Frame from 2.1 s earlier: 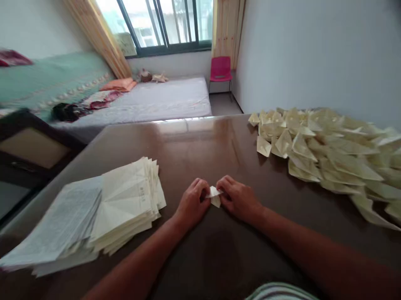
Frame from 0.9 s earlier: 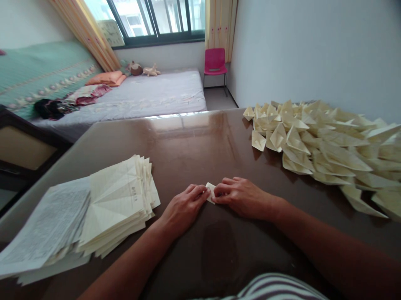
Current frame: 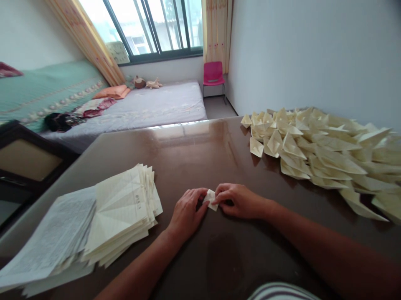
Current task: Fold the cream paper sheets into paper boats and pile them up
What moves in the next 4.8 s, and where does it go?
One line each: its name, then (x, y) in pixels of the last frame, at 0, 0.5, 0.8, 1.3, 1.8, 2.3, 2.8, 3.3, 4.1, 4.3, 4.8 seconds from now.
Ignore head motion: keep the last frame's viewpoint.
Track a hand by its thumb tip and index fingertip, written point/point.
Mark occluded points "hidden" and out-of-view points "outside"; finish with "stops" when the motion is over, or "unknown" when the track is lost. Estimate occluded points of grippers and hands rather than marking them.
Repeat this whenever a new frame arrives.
cream paper boat: (211, 199) (217, 205) (214, 203) (212, 202) (213, 203) (210, 192) (211, 183) (211, 192) (209, 188) (213, 194) (208, 193)
left hand: (207, 201)/(208, 193) (211, 207)/(214, 196) (209, 202)/(209, 203) (208, 201)/(210, 198) (208, 200)/(209, 199) (196, 189)/(197, 190) (194, 185)/(195, 185) (210, 202)/(207, 198) (202, 191)/(195, 198) (207, 196)/(200, 199) (208, 199)/(207, 199)
right hand: (221, 206)/(212, 207) (217, 207)/(213, 195) (214, 202)/(214, 198) (213, 202)/(213, 200) (215, 198)/(213, 202) (219, 185)/(217, 187) (224, 176)/(224, 178) (219, 188)/(218, 185) (218, 188)/(218, 179) (214, 199)/(217, 193) (215, 193)/(216, 191)

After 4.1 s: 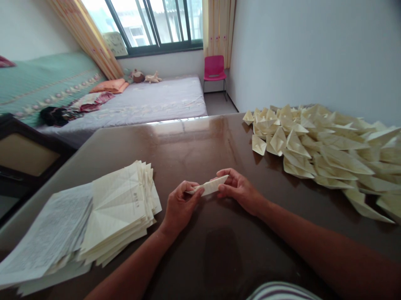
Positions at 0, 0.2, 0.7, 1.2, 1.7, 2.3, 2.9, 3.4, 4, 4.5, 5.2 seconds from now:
cream paper boat: (210, 187) (214, 192) (208, 191) (207, 194) (204, 182) (224, 157) (305, 147) stops
left hand: (202, 190)/(196, 197) (208, 195)/(201, 198) (209, 198)/(208, 198) (211, 201)/(207, 205) (202, 190)/(198, 182) (198, 186)/(194, 173) (200, 191)/(202, 182) (194, 200)/(202, 192) (131, 223)/(139, 196) (125, 224)/(141, 198) (118, 224)/(137, 196)
right hand: (219, 187)/(219, 178) (216, 199)/(218, 193) (216, 192)/(217, 190) (221, 195)/(217, 188) (222, 175)/(216, 179) (246, 155)/(242, 155) (239, 166)/(230, 162) (224, 185)/(218, 186) stops

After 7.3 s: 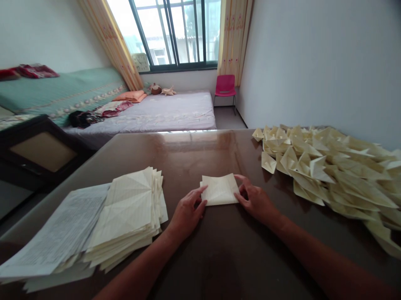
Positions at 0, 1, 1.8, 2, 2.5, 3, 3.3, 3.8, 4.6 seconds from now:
cream paper sheet with printed heading: (220, 189) (217, 191) (219, 189) (219, 192) (219, 191) (224, 206) (224, 207) (219, 198) (217, 198)
left hand: (205, 201)/(207, 186) (221, 218)/(226, 206) (222, 221)/(227, 207) (219, 218)/(223, 206) (209, 207)/(213, 200) (215, 213)/(220, 206) (211, 216)/(219, 212) (204, 212)/(212, 211) (217, 220)/(225, 207)
right hand: (236, 193)/(233, 178) (236, 195)/(231, 194) (227, 221)/(219, 203) (230, 224)/(230, 202) (234, 201)/(229, 188) (232, 220)/(223, 213) (238, 213)/(231, 215) (229, 193)/(233, 198) (225, 191)/(229, 195)

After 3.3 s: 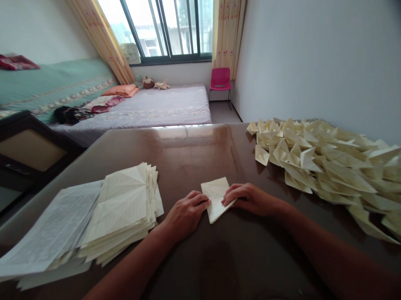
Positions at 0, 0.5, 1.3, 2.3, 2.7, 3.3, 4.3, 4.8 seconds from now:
cream paper sheet with printed heading: (217, 198) (214, 190) stops
left hand: (206, 208)/(214, 204) (199, 204)/(207, 204) (212, 212)/(219, 199) (210, 211)/(217, 200) (206, 209)/(212, 202) (205, 207)/(210, 202) (204, 203)/(205, 202) (207, 201)/(206, 199)
right hand: (232, 204)/(225, 206) (223, 186)/(227, 190) (219, 184)/(223, 188) (221, 183)/(223, 184) (220, 182)/(222, 184) (222, 205)/(217, 200) (227, 202)/(225, 205) (220, 192)/(222, 193)

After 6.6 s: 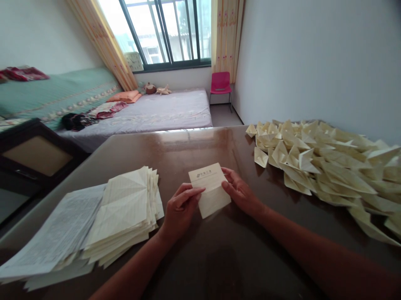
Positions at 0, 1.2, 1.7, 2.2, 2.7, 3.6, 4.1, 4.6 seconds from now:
left hand: (199, 196)/(205, 190) (205, 211)/(209, 203) (198, 210)/(207, 206) (201, 210)/(209, 202) (203, 212)/(210, 204) (195, 201)/(203, 188) (203, 212)/(211, 199) (197, 207)/(205, 199)
right hand: (224, 181)/(220, 170) (222, 209)/(217, 208) (217, 196)/(227, 202) (217, 195)/(225, 200) (216, 195)/(223, 196) (224, 203)/(219, 201) (224, 193)/(216, 191) (221, 194)/(214, 191)

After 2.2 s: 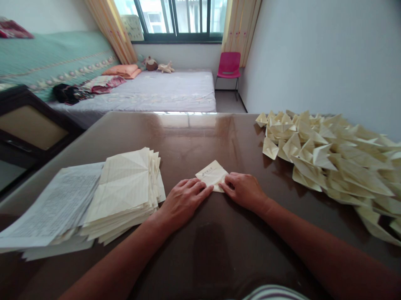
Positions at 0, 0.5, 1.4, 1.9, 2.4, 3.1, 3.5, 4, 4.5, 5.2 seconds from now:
left hand: (205, 197)/(212, 189) (206, 198)/(214, 191) (198, 187)/(208, 175) (206, 199)/(216, 187) (200, 194)/(209, 186) (209, 199)/(215, 194) (209, 198)/(212, 197) (207, 186)/(206, 188) (207, 187)/(211, 181) (207, 189)/(207, 190)
right hand: (221, 183)/(229, 189) (221, 183)/(227, 184) (229, 191)/(223, 189) (229, 182)/(220, 179) (226, 182)/(218, 178) (227, 185)/(219, 182) (226, 202)/(221, 192) (223, 192)/(221, 185) (221, 188)/(220, 186) (224, 194)/(220, 192)

